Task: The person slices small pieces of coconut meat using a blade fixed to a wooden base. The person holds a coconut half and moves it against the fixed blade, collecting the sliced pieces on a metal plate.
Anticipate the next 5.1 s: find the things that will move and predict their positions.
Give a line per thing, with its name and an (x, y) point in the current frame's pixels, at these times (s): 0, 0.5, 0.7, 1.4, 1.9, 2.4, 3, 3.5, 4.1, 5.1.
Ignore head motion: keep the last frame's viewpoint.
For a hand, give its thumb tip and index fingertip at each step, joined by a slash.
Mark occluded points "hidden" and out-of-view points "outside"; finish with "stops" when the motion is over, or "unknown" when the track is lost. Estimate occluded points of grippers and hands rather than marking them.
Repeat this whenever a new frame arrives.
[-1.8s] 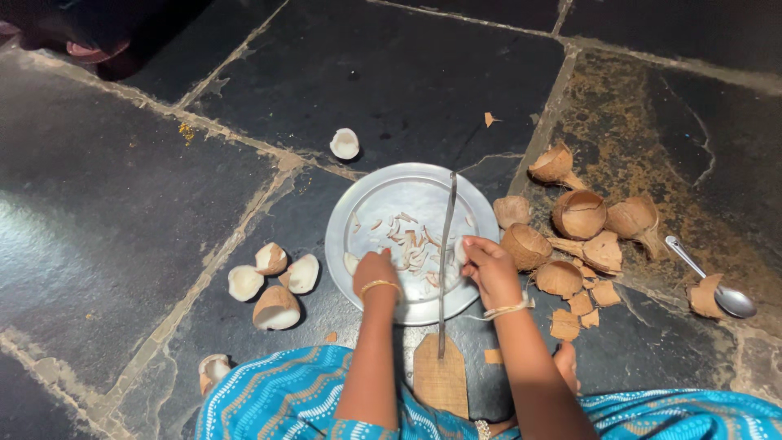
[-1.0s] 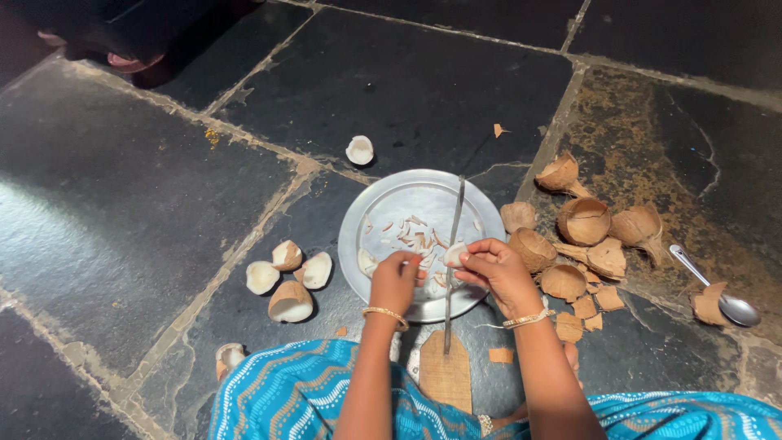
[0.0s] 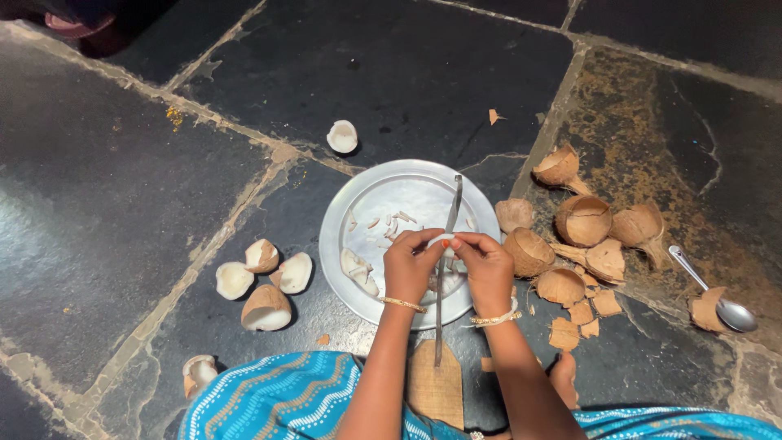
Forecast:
white coconut meat piece: (442, 241) (443, 244) (443, 249) (443, 271) (443, 242) (447, 256) (441, 271) (449, 258) (447, 246) (443, 265)
left hand: (444, 243)/(440, 231) (442, 244)/(439, 237) (440, 250)/(438, 246) (434, 263)/(430, 270) (443, 245)/(439, 260) (440, 247)/(438, 267) (434, 268)/(427, 285) (443, 259)/(446, 263) (441, 243)/(437, 240) (438, 261)/(437, 275)
right hand: (453, 243)/(454, 236) (453, 243)/(452, 241) (452, 249)/(449, 248) (453, 264)/(454, 258) (453, 257)/(458, 243) (449, 256)/(453, 250) (447, 271)/(453, 268) (457, 261)/(456, 248) (450, 242)/(453, 237) (444, 276)/(449, 261)

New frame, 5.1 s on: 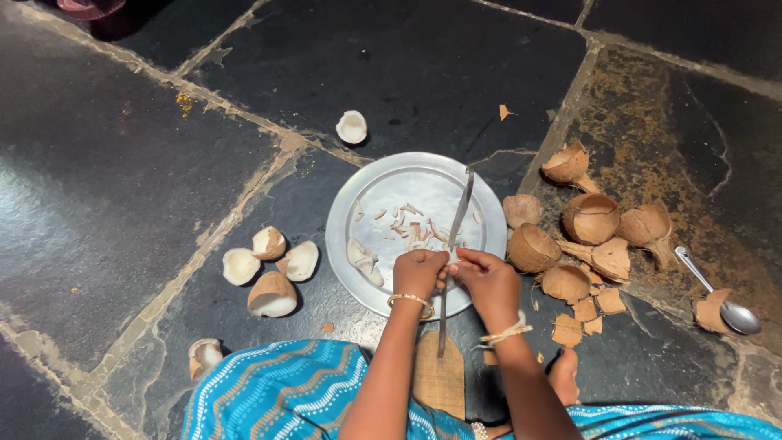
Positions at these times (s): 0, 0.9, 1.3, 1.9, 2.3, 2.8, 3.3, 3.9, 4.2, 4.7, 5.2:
white coconut meat piece: (452, 257) (446, 255) (444, 275) (455, 257) (457, 245) (454, 230) (459, 223) (454, 247) (452, 247) (456, 235) (450, 258)
left hand: (446, 252)/(445, 266) (439, 249)/(437, 260) (435, 270)/(434, 286) (447, 260)/(446, 253) (451, 245)/(449, 245) (448, 231)/(445, 228) (454, 226)/(453, 220) (447, 241)/(446, 247) (447, 246)/(446, 252) (452, 232)/(448, 238) (444, 251)/(440, 261)
right hand: (452, 267)/(457, 253) (449, 257)/(457, 249) (446, 273)/(455, 269) (472, 255)/(470, 245) (462, 247)/(462, 241) (458, 231)/(460, 227) (464, 226)/(465, 220) (459, 238)/(456, 238) (457, 250)/(455, 248) (461, 233)/(461, 231) (455, 253)/(456, 253)

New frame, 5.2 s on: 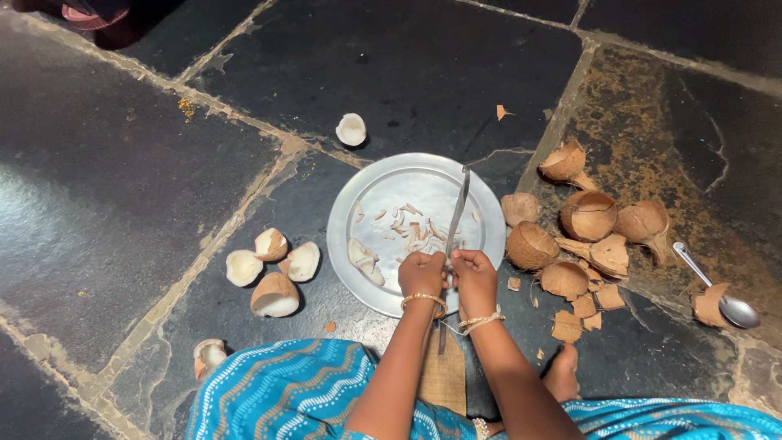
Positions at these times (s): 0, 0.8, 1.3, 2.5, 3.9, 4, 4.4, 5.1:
left hand: (443, 253)/(439, 263) (442, 260)/(443, 260) (446, 252)/(445, 247) (446, 255)/(446, 244) (438, 251)/(438, 242) (438, 250)/(438, 242) (440, 251)/(440, 245) (428, 259)/(430, 257)

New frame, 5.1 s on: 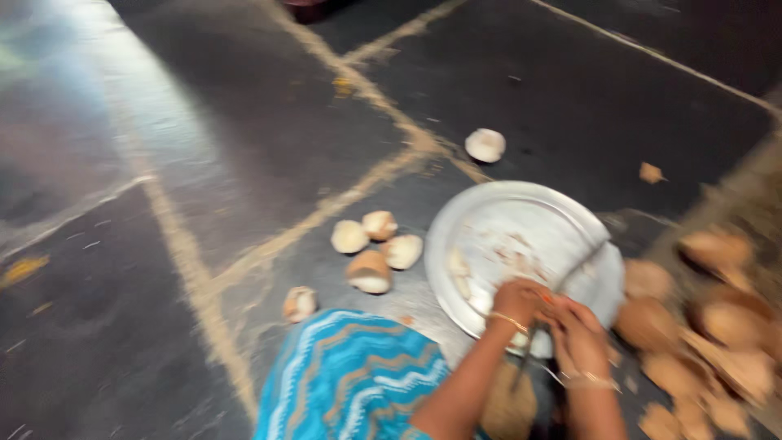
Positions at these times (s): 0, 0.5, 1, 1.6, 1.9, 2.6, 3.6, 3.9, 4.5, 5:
white coconut meat piece: (579, 293) (586, 290) (589, 286) (581, 291) (567, 298) (584, 293) (601, 280) (580, 291) hidden hidden
coconut meat piece with brown skin: (464, 287) (464, 287) (464, 287) (464, 287) (464, 287) (464, 287) (464, 287) (464, 287) (458, 273) (522, 287)
left hand: (547, 297)/(551, 296) (576, 287)/(578, 280) (587, 287)/(588, 280) (576, 289)/(576, 284) (564, 296)/(558, 296) (549, 292)/(551, 286) (595, 280)/(596, 275) (573, 285)/(573, 288) (469, 274)/(467, 264) (524, 287)/(513, 278)
right hand: (564, 309)/(562, 302) (603, 294)/(601, 283) (596, 288)/(598, 280) (585, 292)/(587, 291) (572, 299)/(574, 301) (597, 294)/(588, 288) (602, 284)/(602, 280) (588, 294)/(587, 295) (570, 306)/(571, 306) (588, 308)/(589, 301)

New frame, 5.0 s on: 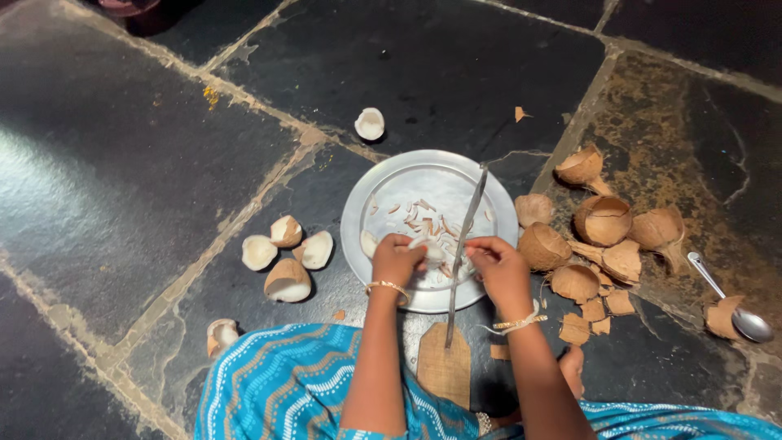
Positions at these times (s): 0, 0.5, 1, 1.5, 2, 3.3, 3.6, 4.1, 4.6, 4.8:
coconut meat piece with brown skin: (426, 251) (464, 234) (471, 235) (472, 238) (461, 245) (468, 223) (456, 237) (461, 264) (467, 234) (469, 229)
left hand: (422, 250)/(411, 245) (460, 238)/(461, 227) (450, 228)/(443, 230) (457, 236)/(462, 230) (462, 233)/(467, 236) (467, 224)/(465, 218) (461, 236)/(458, 234) (450, 261)/(456, 269) (467, 237)/(465, 234) (466, 232)/(465, 228)
right hand: (474, 251)/(474, 244) (478, 242)/(473, 237) (483, 230)/(477, 233) (484, 242)/(477, 238) (475, 246)/(474, 230) (475, 230)/(477, 224) (471, 242)/(470, 238) (466, 252)/(467, 246) (471, 237)/(473, 227) (473, 235)/(474, 224)

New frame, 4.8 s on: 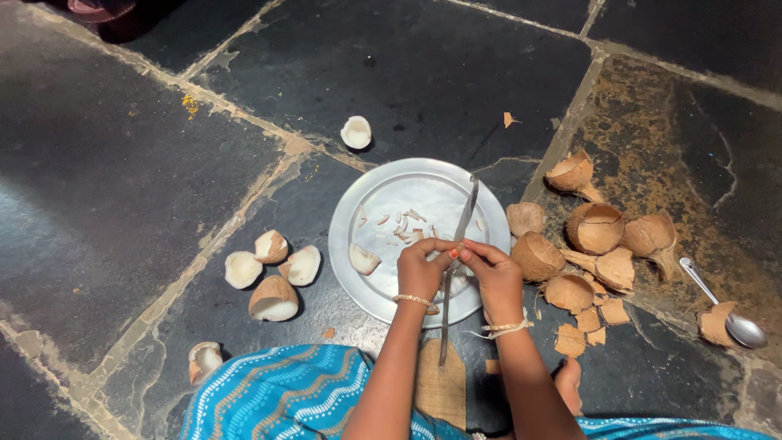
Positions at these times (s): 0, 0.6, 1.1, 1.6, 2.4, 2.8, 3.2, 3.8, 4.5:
coconut meat piece with brown skin: (458, 249) (455, 252) (458, 250) (457, 247) (448, 273) (449, 270) (455, 277) (450, 261) (457, 262)
left hand: (455, 252)/(454, 247) (449, 250)/(449, 246) (449, 257)/(449, 253) (455, 248)/(452, 243) (440, 273)/(443, 269) (440, 273)/(443, 270) (422, 275)/(426, 273) (451, 264)/(446, 237) (453, 261)/(453, 255)
right hand: (462, 254)/(463, 242) (463, 250)/(460, 246) (469, 251)/(471, 242) (463, 247)/(463, 240) (454, 268)/(454, 271) (454, 266)/(455, 270) (464, 270)/(457, 272) (462, 272)/(458, 265) (469, 267)/(467, 255)

